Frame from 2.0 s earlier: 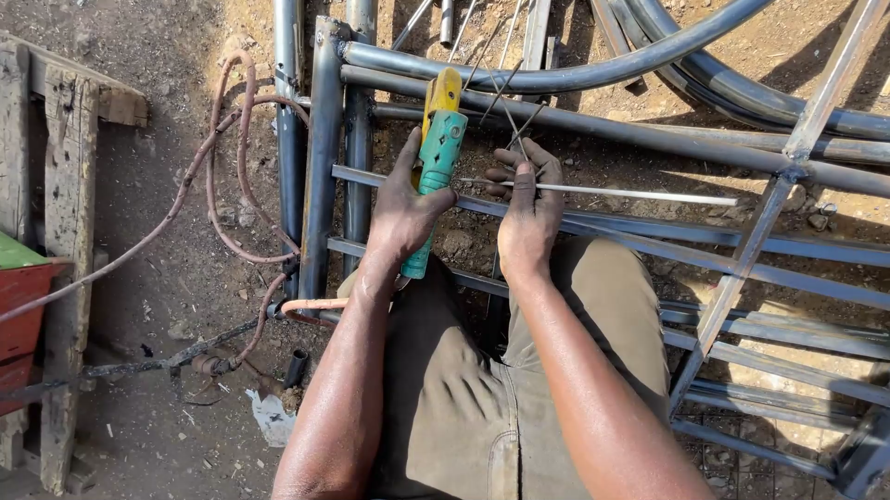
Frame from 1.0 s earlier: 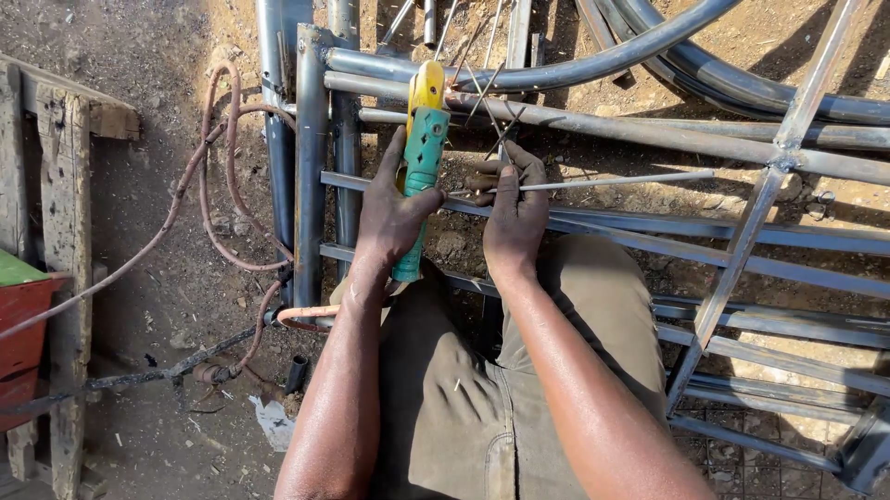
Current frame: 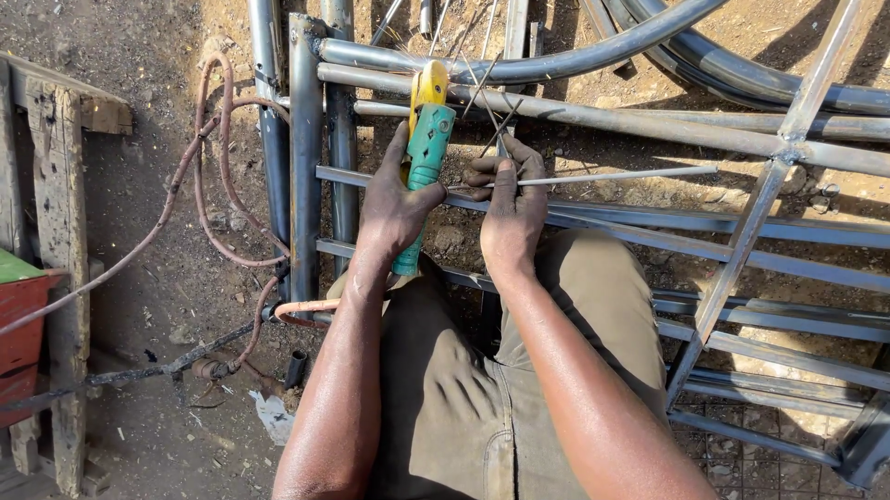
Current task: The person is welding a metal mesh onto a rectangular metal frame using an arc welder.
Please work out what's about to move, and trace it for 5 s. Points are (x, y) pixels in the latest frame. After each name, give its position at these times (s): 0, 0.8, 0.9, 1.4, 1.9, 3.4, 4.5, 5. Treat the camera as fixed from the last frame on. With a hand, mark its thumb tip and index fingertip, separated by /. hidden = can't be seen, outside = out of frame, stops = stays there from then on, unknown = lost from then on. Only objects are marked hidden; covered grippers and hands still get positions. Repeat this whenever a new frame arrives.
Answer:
green and yellow electrode holder: (424, 165) (427, 165) (427, 167) (430, 166) (420, 162) (436, 163) hidden outside
long grey welding electrode: (584, 178) (584, 179) (584, 180) (584, 181) (585, 180) (604, 182) (581, 214) (592, 253)
small mesh of thin crossed metal rods: (491, 110) (493, 110) (492, 111) (493, 111) (493, 111) (502, 109) (490, 172) (484, 217)
right hand: (510, 164)/(501, 141) (511, 163)/(503, 137) (511, 164)/(503, 139) (512, 164)/(503, 139) (513, 163)/(504, 140) (522, 162)/(512, 142) (522, 216)/(515, 197) (522, 256)/(517, 231)

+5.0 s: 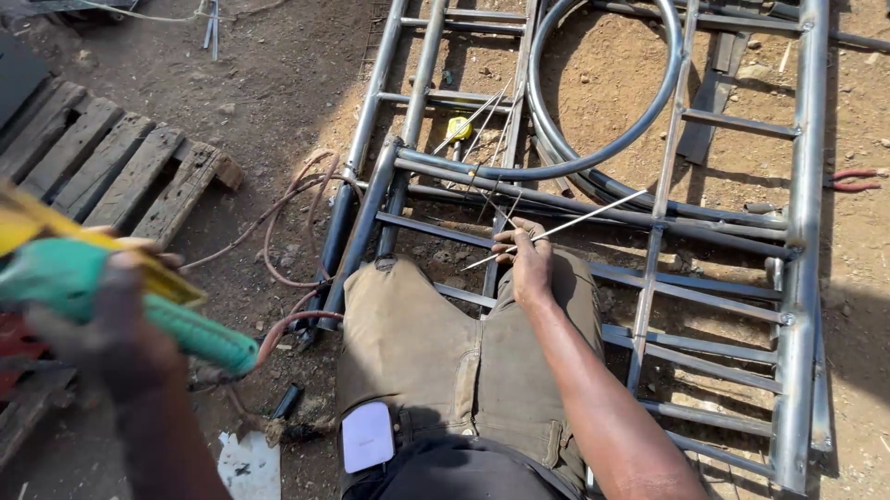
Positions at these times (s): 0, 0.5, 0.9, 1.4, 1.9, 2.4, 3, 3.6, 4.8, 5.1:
green and yellow electrode holder: (83, 285) (300, 294) (321, 307) (304, 313) (332, 307) (337, 307) (332, 315) (278, 336) (286, 226) (309, 209)
long grey welding electrode: (556, 229) (504, 213) (375, 230) (509, 154) (456, 164) (439, 175) (426, 190) (357, 198) (321, 146) (332, 141)
small mesh of thin crossed metal rods: (498, 207) (477, 215) (405, 227) (424, 174) (392, 152) (396, 171) (416, 196) (430, 213) (414, 164) (412, 163)
left hand: (129, 252)/(40, 252) (331, 286)/(341, 279) (342, 296)/(349, 291) (327, 308)/(336, 285) (347, 302)/(371, 294) (350, 311)/(369, 307) (350, 322)/(364, 323) (294, 342)/(302, 320) (307, 234)/(278, 205) (325, 216)/(306, 195)
right hand: (518, 230)/(515, 221) (478, 239)/(472, 237) (399, 251)/(400, 255) (478, 163)/(462, 171) (453, 151)/(443, 157) (458, 160)/(455, 152) (446, 169)/(444, 156) (439, 214)/(444, 222) (436, 169)/(429, 166) (433, 167)/(426, 165)

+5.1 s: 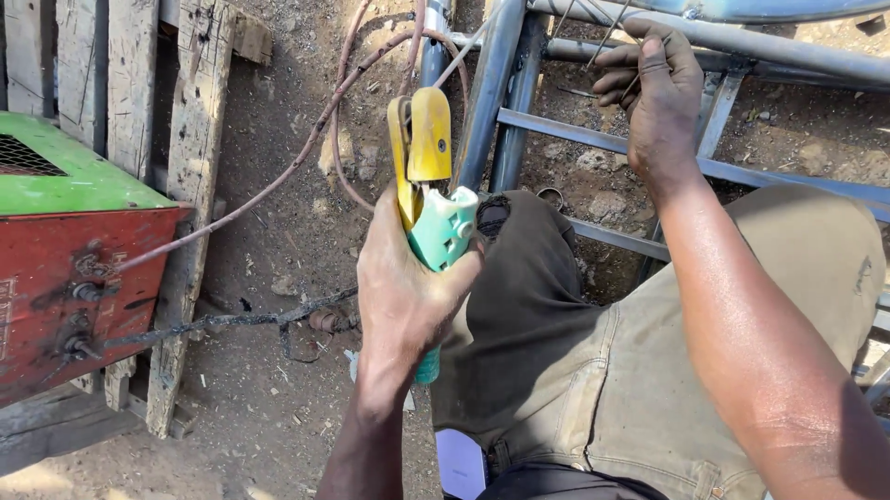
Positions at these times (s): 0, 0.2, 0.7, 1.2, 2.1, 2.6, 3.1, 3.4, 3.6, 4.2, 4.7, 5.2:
green and yellow electrode holder: (437, 229) (443, 241) (451, 234) (466, 235) (461, 230) (465, 233) (489, 254) (473, 254) (487, 268) (488, 305) (473, 309) (458, 305)
long grey welding electrode: (462, 53) (478, 39) (512, 18) outside (518, 6) (525, 8) (537, 30) (533, 37) (541, 51) (560, 61) (563, 53) (529, 75)
small mesh of thin crossed metal rods: (598, 28) (604, 20) (603, 14) (607, 11) (599, 11) (605, 12) (606, 16) (607, 18) (607, 20) (626, 7) stops
left hand: (473, 249)/(423, 188) (480, 267)/(429, 191) (487, 253)/(438, 192) (506, 257)/(440, 180) (496, 251)/(446, 192) (503, 250)/(443, 194) (523, 270)/(456, 215) (500, 272)/(438, 224) (525, 281)/(463, 247) (540, 312)/(474, 226) (515, 322)/(478, 275) (501, 313)/(467, 268)
right hand: (653, 40)/(628, 29) (652, 41)/(627, 32) (650, 42)/(625, 43) (654, 39)/(628, 41) (648, 41)/(624, 45) (652, 43)/(626, 46) (659, 44)/(626, 44) (658, 43)/(627, 45) (647, 45)/(622, 49) (663, 40)/(636, 41) stops

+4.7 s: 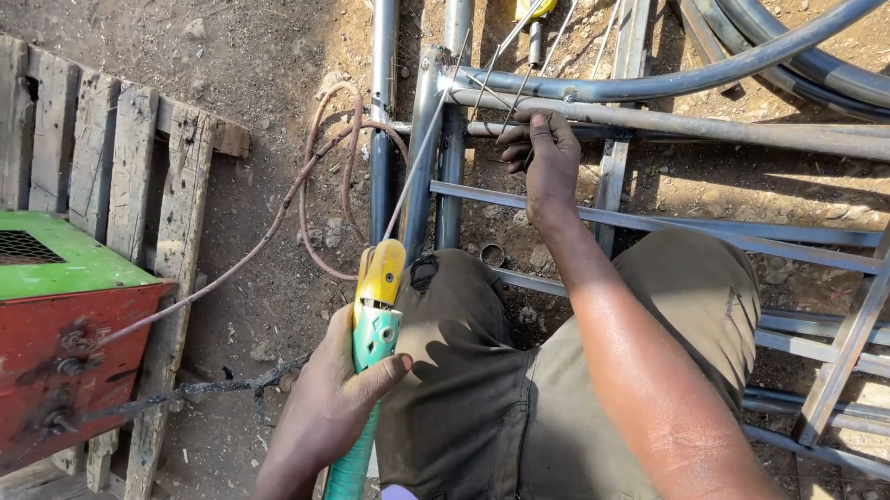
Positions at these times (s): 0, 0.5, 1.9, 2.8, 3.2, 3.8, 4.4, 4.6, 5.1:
green and yellow electrode holder: (373, 347) (366, 345) (362, 380) (367, 379) (365, 379) (367, 379) (365, 377) (313, 367) (345, 393)
long grey welding electrode: (427, 136) (410, 153) (401, 173) (402, 187) (400, 189) (403, 185) (405, 185) (387, 185) (385, 185)
small mesh of thin crossed metal rods: (501, 97) (499, 99) (487, 105) stops
left hand: (403, 356)/(384, 318) (398, 350)/(380, 313) (388, 393)/(376, 337) (392, 390)/(386, 341) (390, 393)/(379, 338) (392, 391)/(380, 335) (390, 393)/(383, 337) (304, 369)/(360, 327) (360, 432)/(346, 345)

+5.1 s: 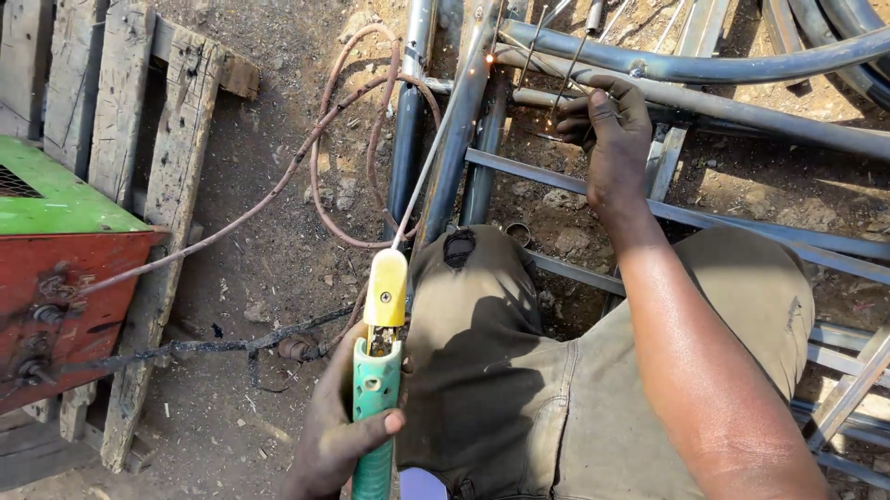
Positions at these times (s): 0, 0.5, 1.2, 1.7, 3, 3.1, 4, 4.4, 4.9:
green and yellow electrode holder: (377, 372) (397, 367) (405, 358) (398, 362) (399, 356) (394, 355) (409, 353) (408, 351) (396, 347)
long grey welding electrode: (437, 146) (456, 150) (459, 149) (452, 148) (455, 143) (447, 143) (465, 142) (464, 142) (453, 135)
left hand: (399, 418)/(375, 320) (425, 390)/(414, 337) (431, 380)/(414, 310) (423, 387)/(401, 311) (427, 379)/(401, 307) (421, 382)/(396, 309) (437, 379)/(418, 313) (436, 374)/(417, 309) (425, 373)/(399, 297)
right hand: (596, 94)/(591, 85) (590, 98)/(576, 96) (590, 98)/(571, 107) (589, 98)/(572, 101) (585, 100)/(570, 104) (584, 100)/(570, 103) (601, 88)/(590, 97) stops

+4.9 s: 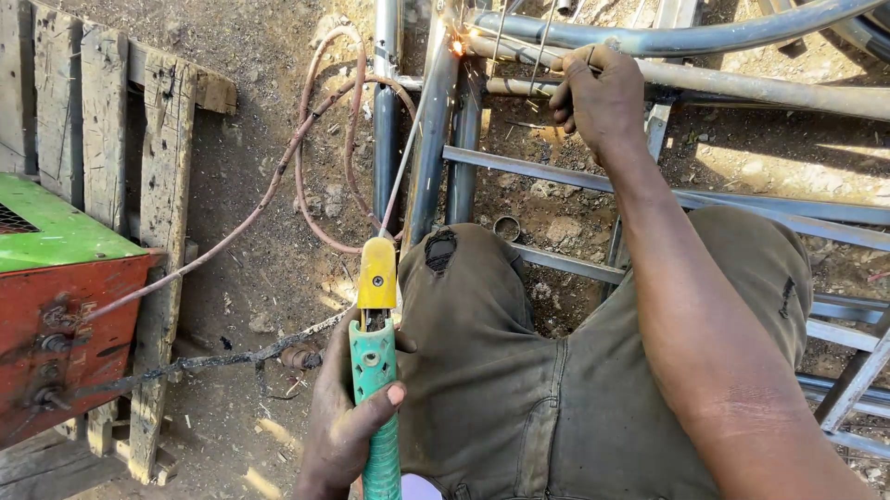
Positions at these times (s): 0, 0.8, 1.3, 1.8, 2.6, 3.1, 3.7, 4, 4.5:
green and yellow electrode holder: (373, 361) (384, 357) (386, 354) (386, 353) (389, 352) (390, 350) (389, 347) (387, 346) (381, 349)
left hand: (398, 387)/(377, 308) (408, 381)/(388, 302) (413, 378)/(396, 307) (411, 375)/(390, 304) (414, 373)/(385, 299) (416, 370)/(388, 293) (415, 366)/(391, 291) (411, 363)/(381, 291) (408, 370)/(388, 296)

